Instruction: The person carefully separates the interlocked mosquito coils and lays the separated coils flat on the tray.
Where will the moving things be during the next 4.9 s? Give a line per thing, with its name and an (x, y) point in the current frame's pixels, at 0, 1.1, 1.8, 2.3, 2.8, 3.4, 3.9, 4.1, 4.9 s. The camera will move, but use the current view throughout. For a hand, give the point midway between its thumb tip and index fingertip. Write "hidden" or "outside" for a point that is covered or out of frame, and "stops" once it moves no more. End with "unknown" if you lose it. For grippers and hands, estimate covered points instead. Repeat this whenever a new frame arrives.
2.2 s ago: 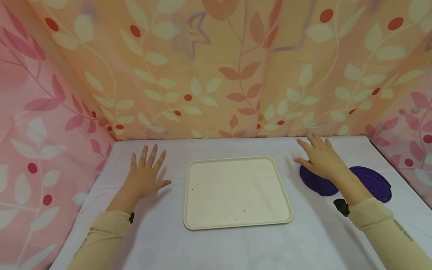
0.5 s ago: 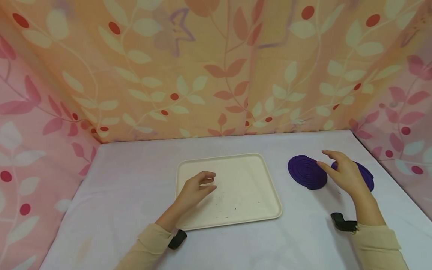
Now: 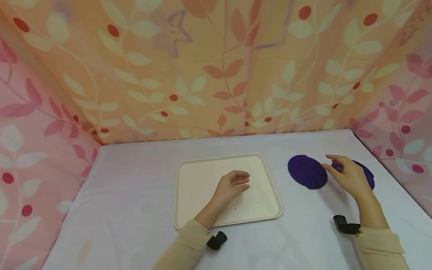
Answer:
purple spiral mosquito coil: (308, 172) (308, 172) (308, 172) (309, 174) (308, 176) (307, 173) (289, 171) (281, 169) (248, 172)
purple spiral mosquito coil: (308, 172) (308, 172) (308, 172) (309, 174) (308, 176) (307, 173) (289, 171) (281, 169) (248, 172)
left hand: (248, 181) (289, 182) (292, 180) (294, 177) (300, 180) (295, 178) (276, 173) (271, 172) (241, 173)
right hand: (326, 161) (334, 169) (332, 168) (330, 170) (329, 170) (326, 170) (305, 168) (297, 168) (264, 170)

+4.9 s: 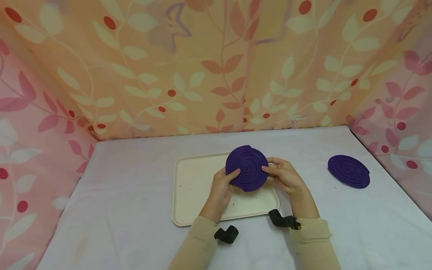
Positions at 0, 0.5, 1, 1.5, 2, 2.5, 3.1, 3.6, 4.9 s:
purple spiral mosquito coil: (247, 169) (231, 174) (215, 179) (220, 180) stops
purple spiral mosquito coil: (247, 169) (231, 174) (215, 179) (220, 180) stops
left hand: (240, 169) (223, 173) (207, 179) (211, 182) (211, 182) (211, 183) (206, 176) stops
right hand: (262, 166) (247, 171) (228, 176) (226, 177) (227, 176) (227, 177) (231, 169) (232, 168) (234, 172)

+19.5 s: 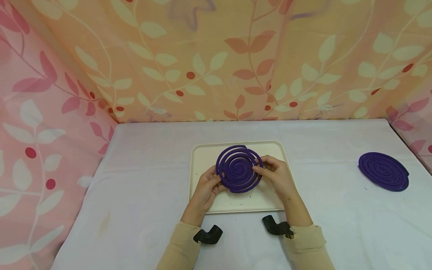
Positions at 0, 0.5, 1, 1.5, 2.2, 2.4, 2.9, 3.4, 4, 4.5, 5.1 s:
purple spiral mosquito coil: (239, 169) (238, 166) (234, 162) (233, 162) (213, 156) (212, 157) (216, 159) stops
purple spiral mosquito coil: (240, 169) (240, 164) (235, 160) (235, 160) (259, 151) (262, 151) (259, 153) stops
left hand: (225, 170) (228, 171) (224, 168) (222, 167) (206, 162) (205, 164) (206, 166) (203, 165) (198, 160) (200, 161) (235, 169)
right hand: (253, 167) (256, 165) (249, 169) (249, 168) (270, 158) (272, 158) (270, 162) (273, 159) (279, 156) (281, 155) (314, 158)

